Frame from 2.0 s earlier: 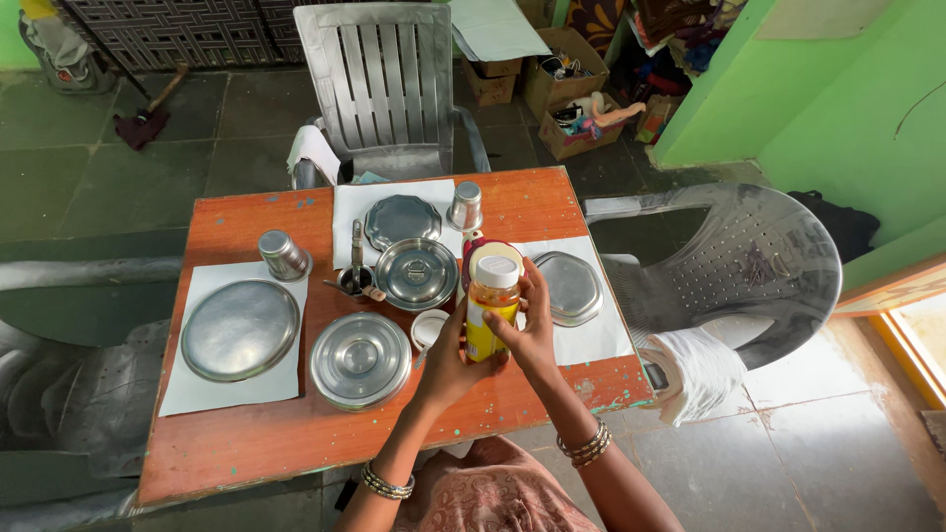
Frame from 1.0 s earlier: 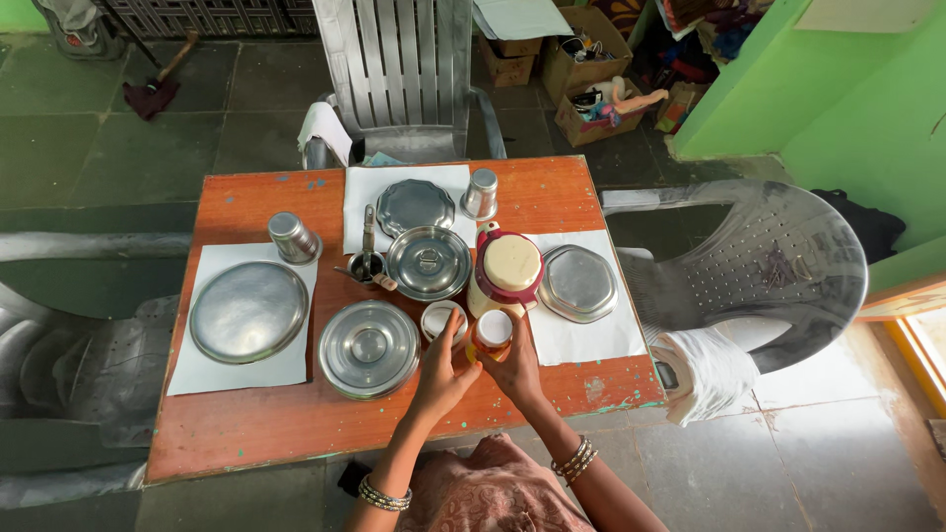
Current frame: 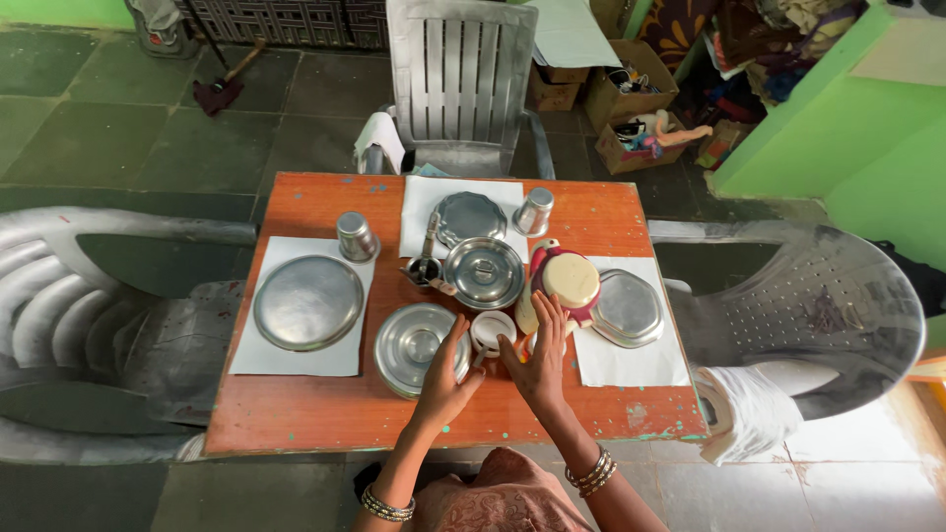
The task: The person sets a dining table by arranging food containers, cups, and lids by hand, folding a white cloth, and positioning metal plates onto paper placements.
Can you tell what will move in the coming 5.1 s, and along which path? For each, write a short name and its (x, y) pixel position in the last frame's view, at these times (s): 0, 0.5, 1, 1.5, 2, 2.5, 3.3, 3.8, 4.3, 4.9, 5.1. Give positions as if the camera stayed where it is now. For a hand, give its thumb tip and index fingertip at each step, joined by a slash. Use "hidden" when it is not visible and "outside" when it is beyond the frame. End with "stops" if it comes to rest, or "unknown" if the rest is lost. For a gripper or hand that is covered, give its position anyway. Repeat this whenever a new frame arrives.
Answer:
left hand: (479, 373)/(460, 315) (408, 342)/(404, 314) (332, 341)/(342, 359) (296, 346)/(289, 383) (342, 351)/(318, 387) (454, 386)/(430, 417) (667, 474)/(653, 469) (741, 458)/(737, 390) (777, 438)/(773, 373) (784, 439)/(776, 382) (776, 437)/(754, 384)
right hand: (502, 338)/(534, 297) (451, 336)/(468, 296) (394, 337)/(393, 324) (363, 343)/(376, 362) (422, 354)/(437, 386) (546, 402)/(559, 438) (753, 520)/outside (772, 486)/(822, 469) (796, 460)/(843, 446) (825, 461)/(864, 445) (835, 463)/(871, 444)

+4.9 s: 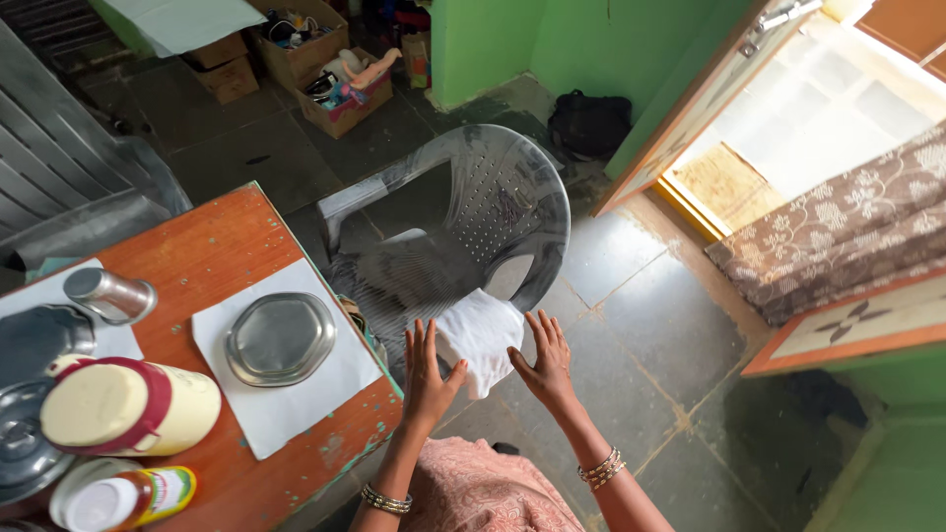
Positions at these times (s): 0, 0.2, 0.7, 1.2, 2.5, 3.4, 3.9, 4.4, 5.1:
large white cloth with orange stripes: (477, 338) (477, 338) (477, 338) (499, 334) (508, 296) (464, 350) (398, 412) outside outside
left hand: (464, 362)/(430, 319) (477, 353)/(438, 319) (475, 351)/(432, 346) (478, 349)/(441, 357) (501, 305)/(467, 285) (443, 357)/(392, 338) (381, 426)/(330, 398) outside outside
right hand: (509, 351)/(530, 314) (529, 338)/(544, 302) (527, 341)/(535, 304) (516, 346)/(520, 309) (544, 288)/(533, 283) (487, 309)/(475, 263) (419, 348)/(408, 340) (307, 478)/(303, 462) outside

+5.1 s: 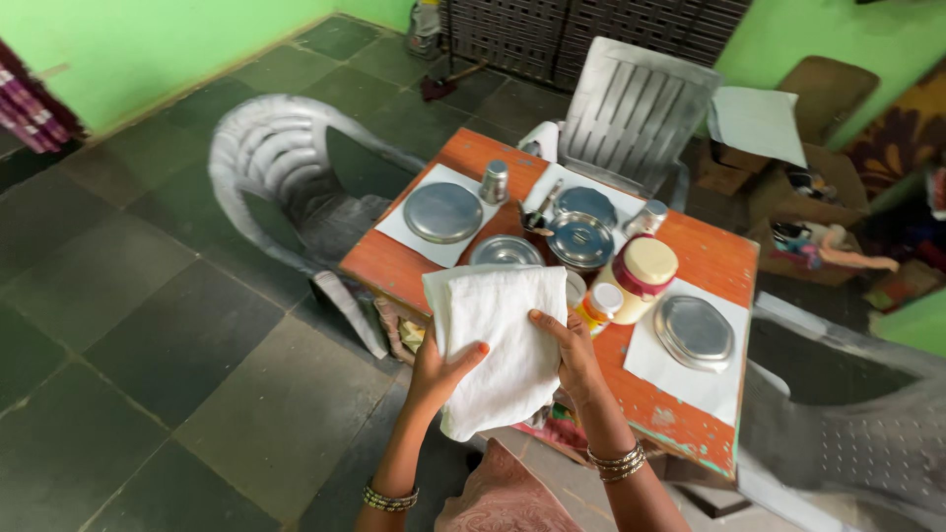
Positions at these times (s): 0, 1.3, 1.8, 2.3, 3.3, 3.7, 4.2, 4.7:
large white cloth with orange stripes: (497, 344) (390, 239) (334, 213) (256, 230) (191, 154) (190, 128) (175, 117) (137, 83)
left hand: (486, 347)/(463, 309) (387, 216)/(372, 207) (349, 224)/(305, 164) (260, 240)/(258, 206) (157, 145)/(150, 150) (178, 120)/(190, 121) (177, 108)/(179, 101) (154, 102)/(163, 72)
right hand: (535, 316)/(532, 306) (401, 274)/(400, 202) (360, 242)/(356, 199) (267, 237)/(255, 203) (225, 172)/(203, 137) (219, 149)/(197, 113) (188, 116)/(215, 103) (161, 87)/(189, 92)

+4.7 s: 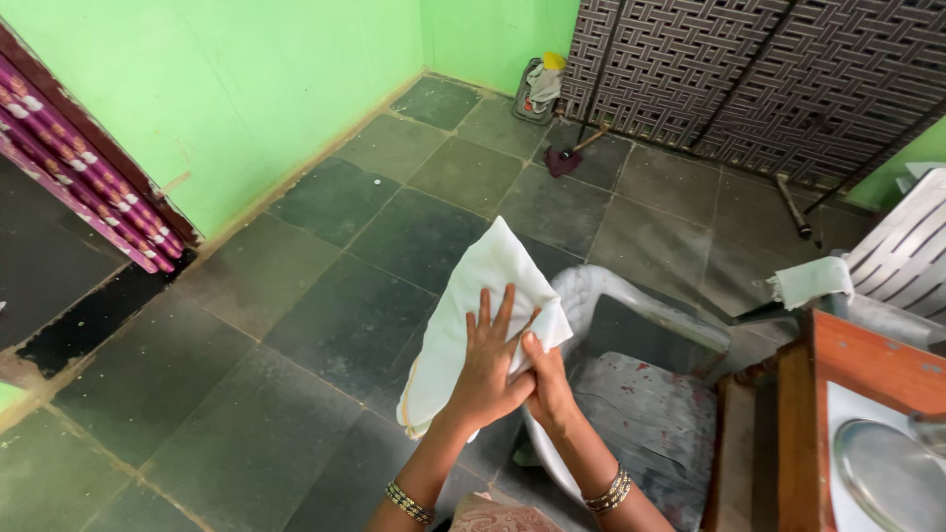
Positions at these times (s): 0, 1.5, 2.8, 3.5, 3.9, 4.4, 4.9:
large white cloth with orange stripes: (480, 318) (456, 230) (481, 120) (541, 111) (619, 122) (688, 157) (733, 181)
left hand: (536, 369)/(542, 313) (437, 229)/(441, 215) (496, 87)/(503, 93) (558, 76)/(559, 63) (610, 127)/(641, 92) (699, 124)/(705, 156) (743, 171)/(758, 183)
right hand: (532, 334)/(524, 308) (507, 174)/(474, 181) (483, 118)/(522, 93) (543, 118)/(571, 117) (615, 135)/(645, 136) (674, 174)/(706, 154) (713, 187)/(763, 176)

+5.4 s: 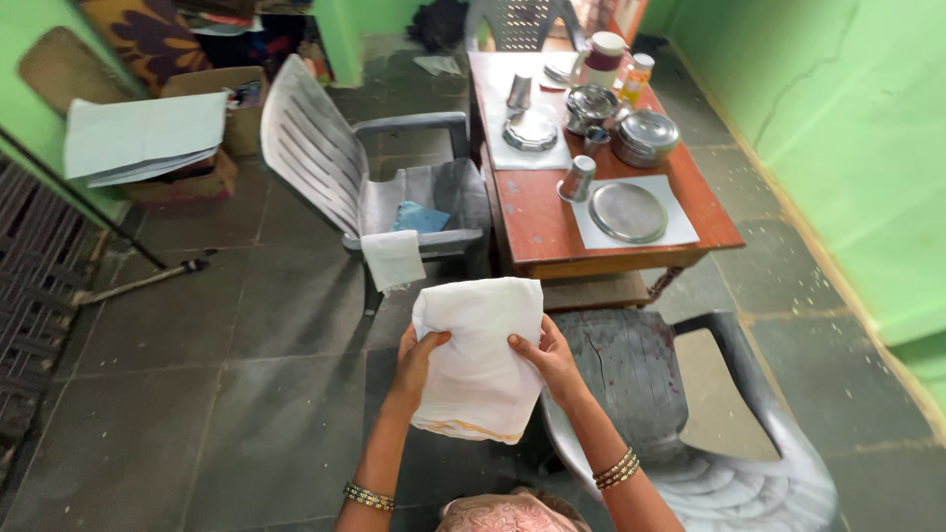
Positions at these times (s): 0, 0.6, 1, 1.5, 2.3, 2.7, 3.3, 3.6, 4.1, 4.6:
large white cloth with orange stripes: (477, 358) (483, 360) (527, 337) (527, 327) (488, 369) (547, 375) (542, 377) (542, 379) (523, 377) (523, 377)
left hand: (443, 333)/(448, 313) (458, 320)/(468, 314) (501, 312)/(505, 299) (512, 297)/(517, 285) (504, 327)/(506, 323) (526, 365)/(542, 328) (508, 403)/(537, 389) (503, 399)/(524, 382) (517, 381)/(525, 366) (517, 340)/(537, 343)
right hand: (513, 339)/(517, 314) (528, 350)/(522, 346) (554, 352)/(553, 351) (556, 344)/(557, 347) (534, 378)/(527, 384) (572, 400)/(570, 402) (543, 392)/(576, 388) (519, 404)/(550, 393) (535, 384)/(562, 388) (525, 351)/(532, 347)

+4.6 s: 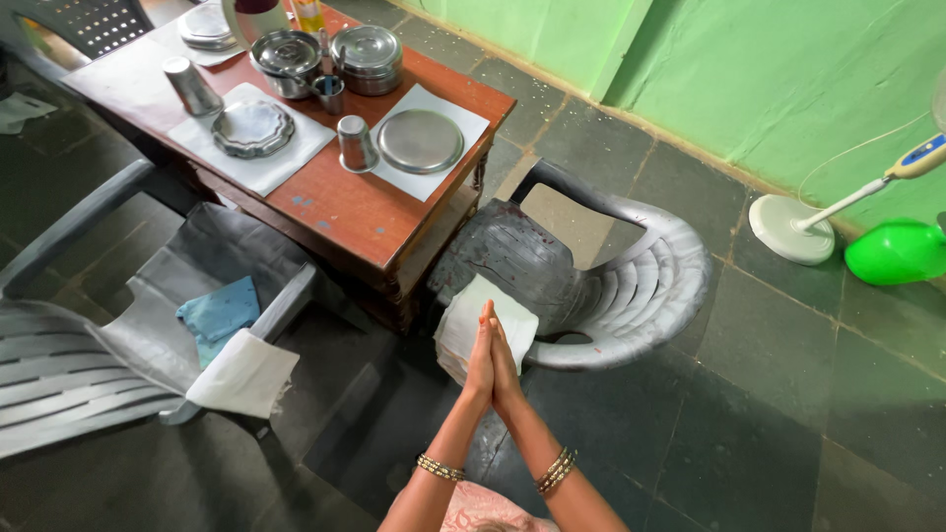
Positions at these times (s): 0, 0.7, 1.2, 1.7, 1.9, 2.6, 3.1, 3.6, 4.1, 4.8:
small white frayed cloth: (244, 374) (244, 374) (244, 374) (253, 364) (259, 367) (250, 353) (297, 344) (399, 356) (477, 364) (492, 391)
left hand: (482, 321)/(489, 305) (404, 332)/(396, 304) (274, 345)/(261, 341) (233, 374)/(200, 363) (245, 386)/(210, 373) (235, 375)/(208, 362) (263, 340)/(246, 319) (373, 346)/(359, 318) (461, 364)/(449, 332) (483, 384)/(484, 349)
right hand: (496, 323)/(488, 311) (405, 324)/(397, 307) (291, 322)/(312, 307) (262, 336)/(288, 317) (253, 344)/(285, 318) (266, 351)/(295, 334) (326, 332)/(326, 337) (434, 325)/(434, 319) (505, 368)/(517, 348) (537, 370)/(547, 361)

